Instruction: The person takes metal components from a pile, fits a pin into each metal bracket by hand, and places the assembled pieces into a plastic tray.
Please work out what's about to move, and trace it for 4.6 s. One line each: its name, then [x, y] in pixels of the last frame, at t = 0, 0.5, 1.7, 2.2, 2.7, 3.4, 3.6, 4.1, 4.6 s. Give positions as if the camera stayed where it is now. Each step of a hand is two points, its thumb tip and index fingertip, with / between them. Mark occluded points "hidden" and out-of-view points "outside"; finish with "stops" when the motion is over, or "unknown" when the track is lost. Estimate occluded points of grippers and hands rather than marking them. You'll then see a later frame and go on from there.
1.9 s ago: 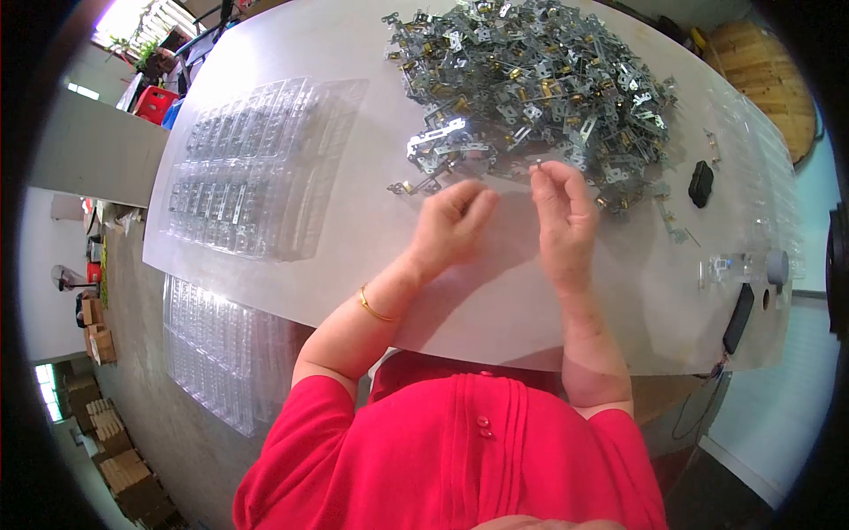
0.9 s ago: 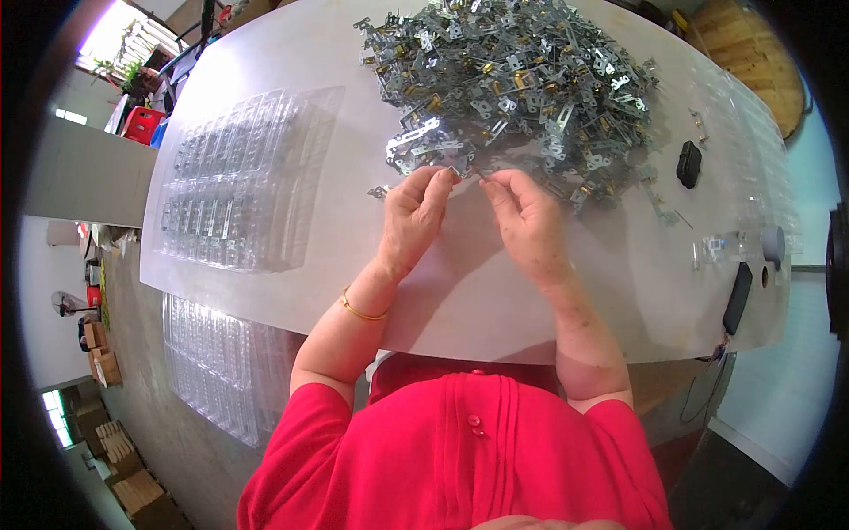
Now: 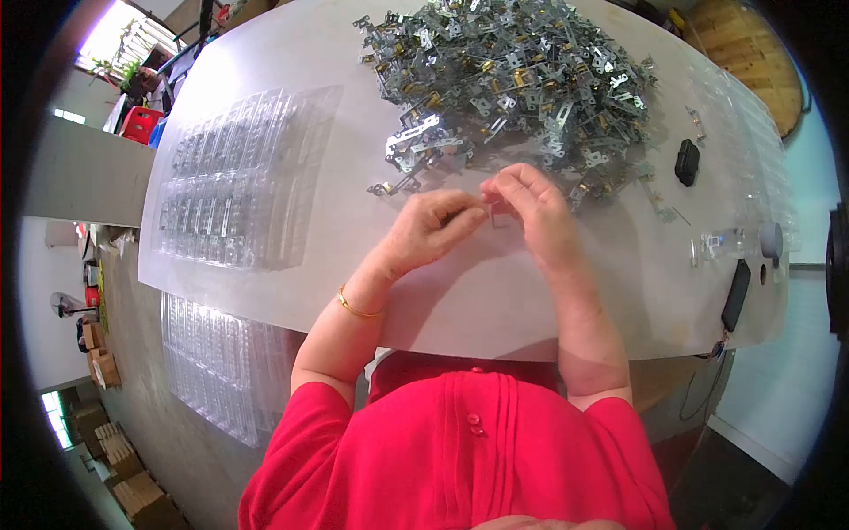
silver metal bracket: [491, 209] [455, 198] [460, 190] [459, 188] [465, 183] [449, 190] [451, 190] [465, 185] [464, 210]
left hand: [480, 209]/[480, 212] [449, 171]/[470, 185] [450, 176]/[476, 185] [452, 176]/[467, 189] [470, 193]/[465, 189] [441, 166]/[467, 184] [441, 166]/[468, 182] [463, 187]/[473, 191] [481, 217]/[478, 203]
right hand: [501, 175]/[492, 185] [486, 194]/[490, 191] [486, 186]/[486, 189] [483, 189]/[487, 191] [482, 190]/[489, 183] [494, 178]/[491, 179] [489, 185]/[485, 186] [494, 187]/[490, 183] [484, 196]/[482, 194]

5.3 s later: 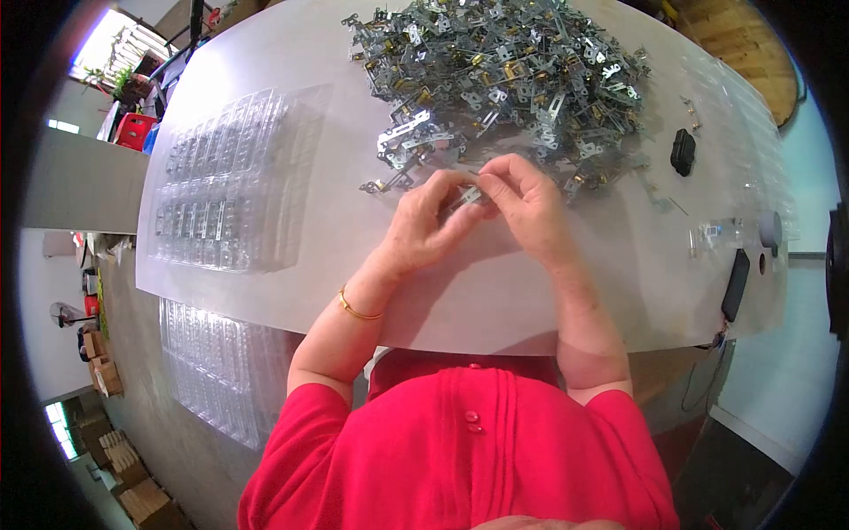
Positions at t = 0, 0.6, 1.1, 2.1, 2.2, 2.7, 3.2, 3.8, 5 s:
silver metal bracket: [466, 197] [479, 188] [464, 174] [465, 185] [468, 184] [476, 190] [481, 188] [403, 149] hidden
thin metal pin: [475, 174] [500, 149] [477, 169] [478, 186] [481, 182] [493, 161] [504, 153] hidden [454, 182]
left hand: [474, 207]/[472, 180] [463, 210]/[479, 160] [462, 197]/[457, 140] [462, 209]/[465, 151] [462, 208]/[466, 152] [466, 219]/[477, 166] [473, 213]/[461, 192] [395, 178]/[384, 162] [231, 143]/[230, 150]
right hand: [484, 175]/[482, 179] [509, 156]/[511, 154] [493, 179]/[495, 172] [489, 191]/[497, 192] [491, 194]/[497, 191] [505, 167]/[503, 167] [510, 159]/[508, 163] [535, 152]/[528, 148] [463, 190]/[465, 191]

